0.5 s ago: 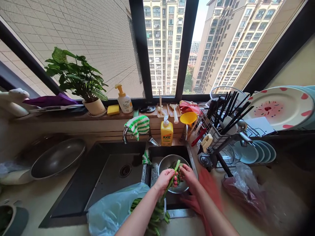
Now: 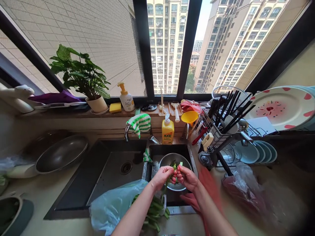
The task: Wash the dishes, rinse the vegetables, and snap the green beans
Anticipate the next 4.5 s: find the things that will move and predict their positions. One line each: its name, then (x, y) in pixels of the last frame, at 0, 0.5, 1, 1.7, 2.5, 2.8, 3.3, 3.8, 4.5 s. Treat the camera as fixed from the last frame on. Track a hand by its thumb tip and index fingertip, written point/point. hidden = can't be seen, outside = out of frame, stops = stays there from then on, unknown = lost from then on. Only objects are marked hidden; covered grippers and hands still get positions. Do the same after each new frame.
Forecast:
green bean: (172, 173) (173, 179) (172, 178) (164, 175) (170, 173) (172, 177) (171, 175) (164, 167) (173, 170)
left hand: (176, 170)/(177, 174) (180, 174)/(175, 174) (176, 167)/(175, 170) (166, 158)/(165, 162) (173, 173)/(174, 173) (176, 177)/(173, 176) (175, 172)/(171, 173) (166, 161)/(163, 164) (176, 167)/(174, 167)
right hand: (178, 165)/(178, 170) (175, 169)/(176, 171) (173, 165)/(176, 169) (177, 169)/(178, 172) (177, 166)/(177, 166) (172, 171)/(174, 172) (171, 168)/(174, 172) (177, 171)/(179, 174) (176, 163)/(177, 168)

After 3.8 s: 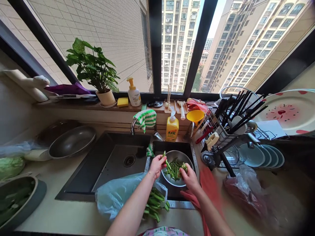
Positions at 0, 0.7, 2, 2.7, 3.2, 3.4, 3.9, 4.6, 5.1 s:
green bean: (167, 163) (175, 166) (176, 167) hidden hidden hidden hidden hidden hidden
green bean: hidden hidden hidden hidden (160, 195) (167, 196) (166, 195) (148, 188) (178, 171)
left hand: (169, 157)/(166, 160) (178, 164)/(176, 163) (174, 168)/(177, 166) (142, 202)/(148, 201) (153, 203)/(156, 200) (162, 201)/(165, 198) (163, 198)/(164, 196) (147, 189)/(150, 187) (184, 169)/(180, 170)
right hand: (179, 168)/(180, 171) (179, 160)/(179, 165) (175, 164)/(176, 166) (158, 211)/(154, 203) (169, 189)/(167, 188) (177, 195)/(176, 191) (179, 196)/(177, 198) (151, 188)/(146, 189) (179, 165)/(180, 169)

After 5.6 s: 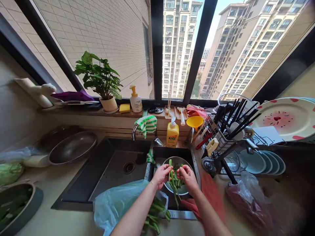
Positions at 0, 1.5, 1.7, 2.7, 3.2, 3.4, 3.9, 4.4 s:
green bean: (172, 177) (177, 170) (175, 179) (179, 173) (174, 173) (175, 176) stops
left hand: (174, 166)/(172, 167) (178, 170)/(175, 171) (176, 167)/(174, 168) (180, 177)/(177, 178) (177, 169)/(178, 173) (177, 170)/(178, 176) (175, 170)/(178, 177) (176, 169)/(174, 170)
right hand: (179, 166)/(180, 169) (177, 168)/(177, 169) (173, 170)/(174, 170) (180, 168)/(181, 169) (181, 168)/(181, 168) (179, 168)/(177, 168) (177, 167)/(177, 171) (177, 172)/(176, 172)

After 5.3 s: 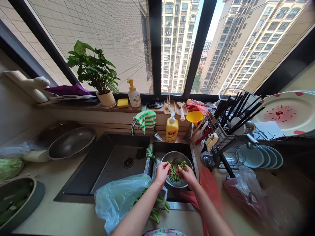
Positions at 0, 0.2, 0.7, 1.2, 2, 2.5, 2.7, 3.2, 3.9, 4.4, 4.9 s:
green bean: hidden hidden hidden hidden (156, 191) (174, 182) (173, 191) (173, 173) (172, 178) (158, 188) (136, 208)
left hand: (172, 164)/(170, 167) (176, 166)/(174, 165) (173, 167)/(174, 161) (135, 204)/(139, 196) (154, 196)/(159, 190) (176, 187)/(174, 187) (180, 184)/(176, 186) (172, 179)/(172, 181) (171, 181)/(171, 184) (161, 189)/(162, 191) (149, 194)/(151, 197)
right hand: (179, 166)/(180, 168) (178, 165)/(179, 166) (179, 167)/(180, 163) (153, 194)/(151, 195) (163, 188)/(162, 187) (174, 179)/(177, 183) (178, 176)/(181, 180) (176, 171)/(174, 169) (178, 175)/(176, 180) (169, 187)/(168, 191) (170, 179)/(169, 185)

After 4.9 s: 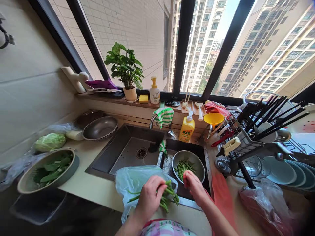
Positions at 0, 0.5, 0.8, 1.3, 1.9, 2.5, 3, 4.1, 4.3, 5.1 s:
green bean: (154, 191) (165, 178) (188, 170) (193, 163) (190, 167) (191, 166) (188, 170) (190, 172) (191, 172) (191, 165)
left hand: (165, 182)/(166, 186) (172, 166)/(168, 165) (194, 169)/(190, 168) (196, 164)/(192, 163) (195, 158)/(192, 161) (191, 167)/(190, 167) (194, 164)/(191, 166) (192, 166)/(188, 166) (194, 167)/(189, 168) (194, 163)/(190, 164)
right hand: (184, 174)/(182, 180) (175, 173)/(171, 170) (192, 165)/(190, 167) (195, 162)/(194, 163) (190, 161)/(191, 163) (193, 163)/(194, 165) (192, 162)/(192, 164) (189, 167)/(187, 169) (191, 169)/(188, 171) (197, 162)/(195, 165)

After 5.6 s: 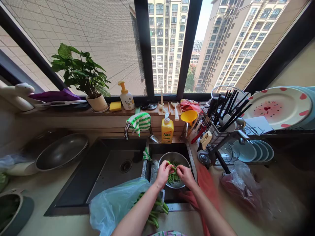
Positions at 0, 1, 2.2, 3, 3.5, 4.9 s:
green bean: hidden hidden hidden hidden (148, 195) (127, 194)
left hand: (172, 163)/(170, 165) (173, 166)/(171, 166) (178, 163)/(176, 161) (130, 209)/(136, 198) (146, 201)/(150, 191) (126, 200)/(133, 189)
right hand: (177, 167)/(176, 171) (179, 158)/(179, 162) unknown

